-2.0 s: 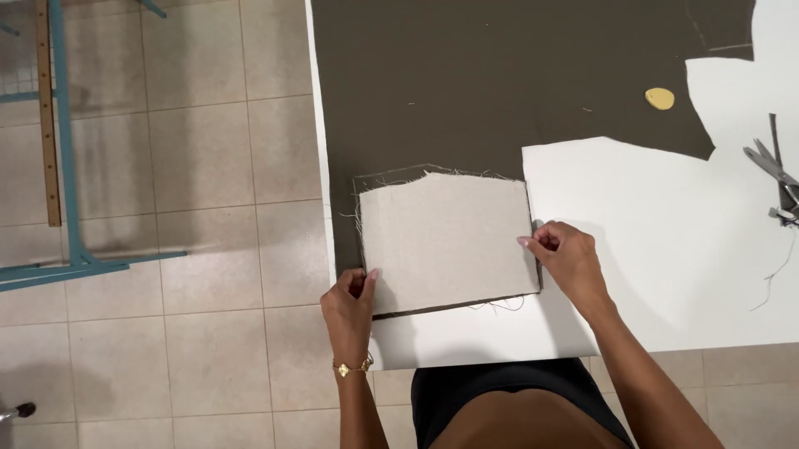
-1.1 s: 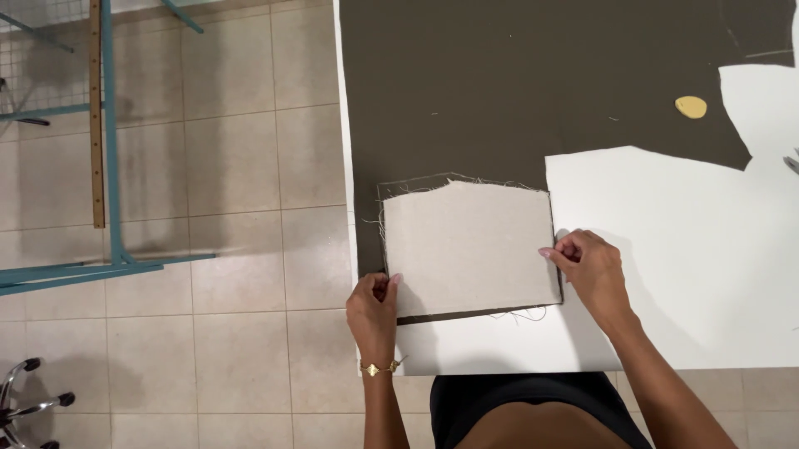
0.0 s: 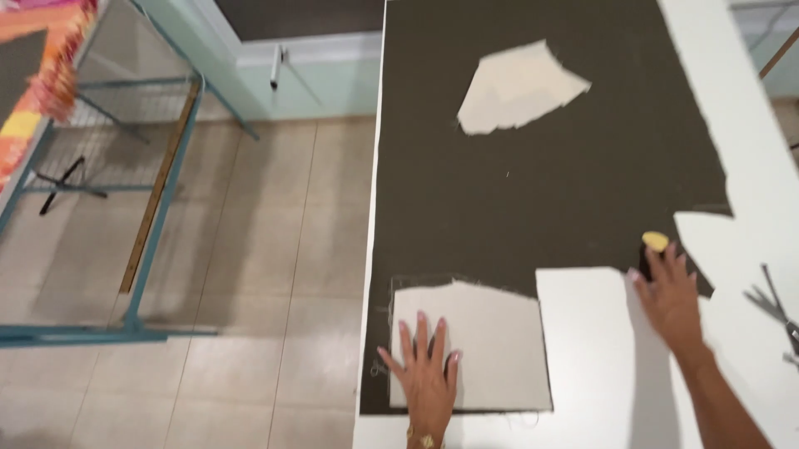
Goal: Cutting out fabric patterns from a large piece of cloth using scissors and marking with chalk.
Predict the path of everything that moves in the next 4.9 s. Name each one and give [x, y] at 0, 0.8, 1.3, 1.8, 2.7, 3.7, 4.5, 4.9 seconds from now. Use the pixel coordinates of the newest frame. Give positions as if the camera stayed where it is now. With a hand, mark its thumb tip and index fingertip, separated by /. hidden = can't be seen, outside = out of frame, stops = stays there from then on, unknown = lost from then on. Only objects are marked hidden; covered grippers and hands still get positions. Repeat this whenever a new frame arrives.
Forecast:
metal scissors: [780, 316] [780, 316] [788, 311] [794, 308] outside [613, 322] [586, 305] [586, 306]
dark fabric scrap with thin tail: [793, 343] [793, 343] [796, 333] [798, 325] outside [765, 354] stops
left hand: [457, 351]/[443, 318] [459, 349]/[445, 315] [446, 347]/[428, 317] [410, 344]/[389, 337] [408, 347]/[393, 348] [489, 328]/[465, 303] [481, 321]/[455, 297] [483, 323]/[455, 299]
right hand: [634, 278]/[649, 245] [694, 287]/[715, 261] unknown

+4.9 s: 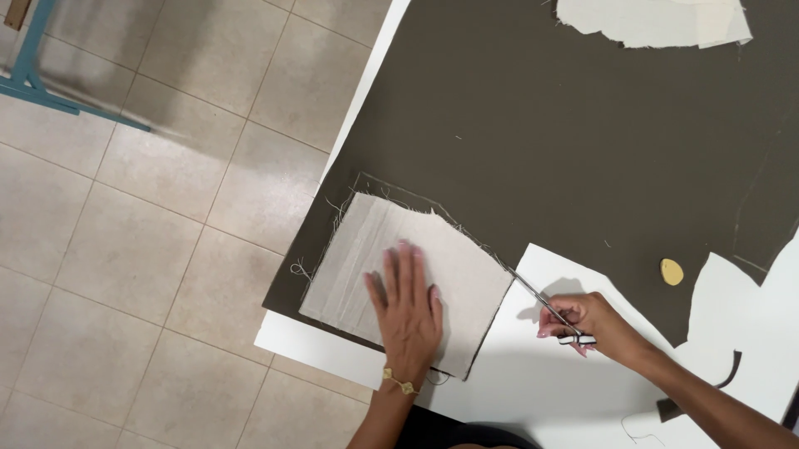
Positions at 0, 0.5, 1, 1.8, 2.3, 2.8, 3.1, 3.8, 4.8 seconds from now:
metal scissors: [554, 313] [542, 301] [534, 296] [526, 286] [519, 278] [509, 267] [509, 268] [498, 256] [476, 241]
right hand: [539, 333]/[547, 336] [528, 323]/[532, 322] [521, 318]/[526, 317] [521, 307]/[529, 312] [510, 300]/[524, 301] [500, 293]/[515, 293] [521, 283]/[536, 283] [513, 279]/[508, 280] [464, 266]/[467, 266]

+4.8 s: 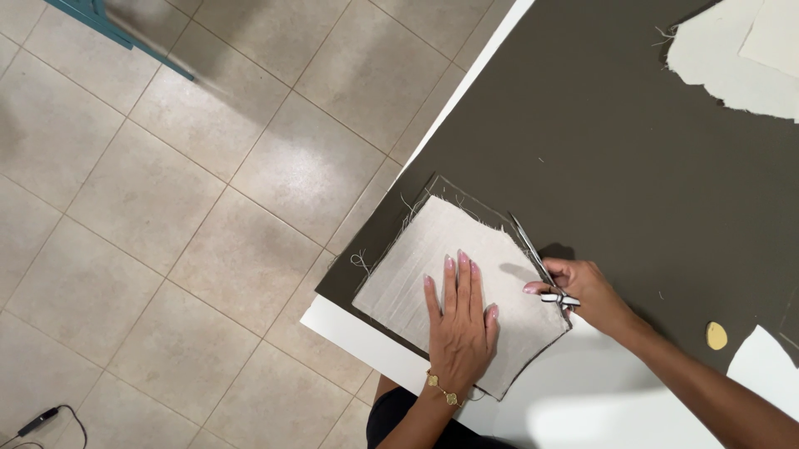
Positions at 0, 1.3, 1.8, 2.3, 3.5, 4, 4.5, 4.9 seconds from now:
metal scissors: [542, 268] [545, 245] [534, 238] [521, 228] [491, 211] [478, 206] [473, 200] [462, 193]
right hand: [525, 291]/[527, 291] [537, 274]/[545, 269] [521, 267]/[544, 263] [519, 253]/[527, 254] [474, 236]/[496, 237] [460, 230]/[502, 218] [459, 222]/[484, 226] [451, 217]/[486, 210]

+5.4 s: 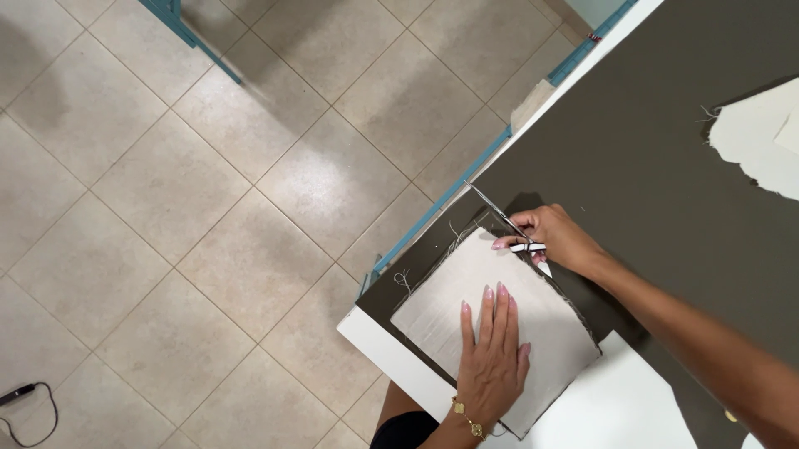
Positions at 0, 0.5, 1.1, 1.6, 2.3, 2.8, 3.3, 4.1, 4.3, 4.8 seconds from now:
metal scissors: [513, 227] [756, 215] [768, 276] outside [375, 417] [384, 414] [393, 403] [400, 397] [405, 389] [412, 385]
beige rectangular pattern piece: [493, 328] [494, 327] [518, 364] [519, 371] stops
large dark olive cloth: [672, 210] [672, 210] [686, 231] [682, 276] stops
left hand: [528, 343]/[513, 299] [527, 349]/[524, 306] [556, 398]/[557, 354] [422, 356]/[411, 327] [408, 378]/[401, 376] [408, 378]/[387, 380] [405, 377]/[392, 380] [397, 368]/[379, 373] [398, 370]/[369, 366] [386, 368]/[375, 376]
right hand: [504, 250]/[535, 243] [713, 218]/[755, 195] [730, 265]/outside outside/[534, 435] [354, 418]/[352, 420] [352, 420]/[358, 420] [363, 426]/[380, 383] [376, 391]/[370, 398] [381, 388]/[376, 391] [389, 379]/[381, 391]

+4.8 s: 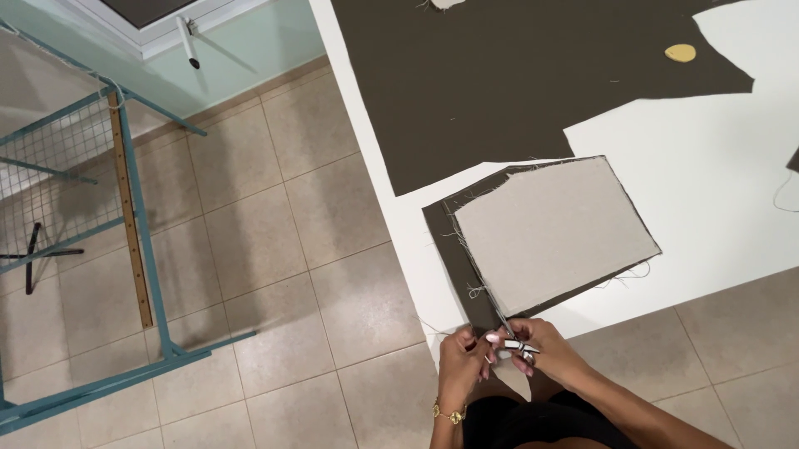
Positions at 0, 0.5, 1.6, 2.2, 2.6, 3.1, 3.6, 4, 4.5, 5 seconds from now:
metal scissors: [506, 324] [509, 331] [502, 307] [495, 297] [489, 291] [488, 287] [481, 275] [478, 272] [471, 264] [467, 258]
left hand: [489, 338]/[486, 351] [484, 322]/[484, 339] [482, 323]/[486, 336] [482, 322]/[485, 336] [484, 321]/[485, 338] stops
right hand: [490, 340]/[498, 352] [498, 351]/[507, 365] [495, 328]/[498, 335] [500, 320]/[487, 325] [484, 311]/[486, 316] [482, 305]/[478, 311] [482, 295]/[469, 297] [462, 289]/[472, 299] [456, 283]/[464, 291] [450, 276]/[458, 282]

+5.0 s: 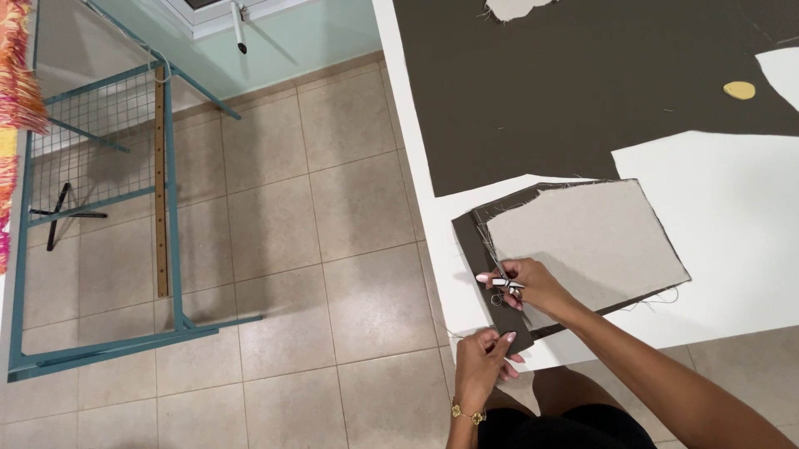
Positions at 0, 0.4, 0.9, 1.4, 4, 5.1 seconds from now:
metal scissors: [499, 267] [496, 260] [489, 251] [484, 245] [774, 209] [725, 126]
straight dark olive fabric strip: hidden [495, 296] [493, 293] [493, 293] hidden outside
left hand: [515, 332]/[506, 354] [516, 334]/[505, 355] [515, 334]/[506, 354] [515, 337]/[506, 357] [635, 308]/[640, 281] [525, 111]/[520, 82]
right hand: [481, 282]/[487, 289] [480, 276]/[479, 277] [480, 269]/[471, 264] [482, 262]/[467, 261] [751, 225]/[755, 211] [705, 150]/[736, 114]

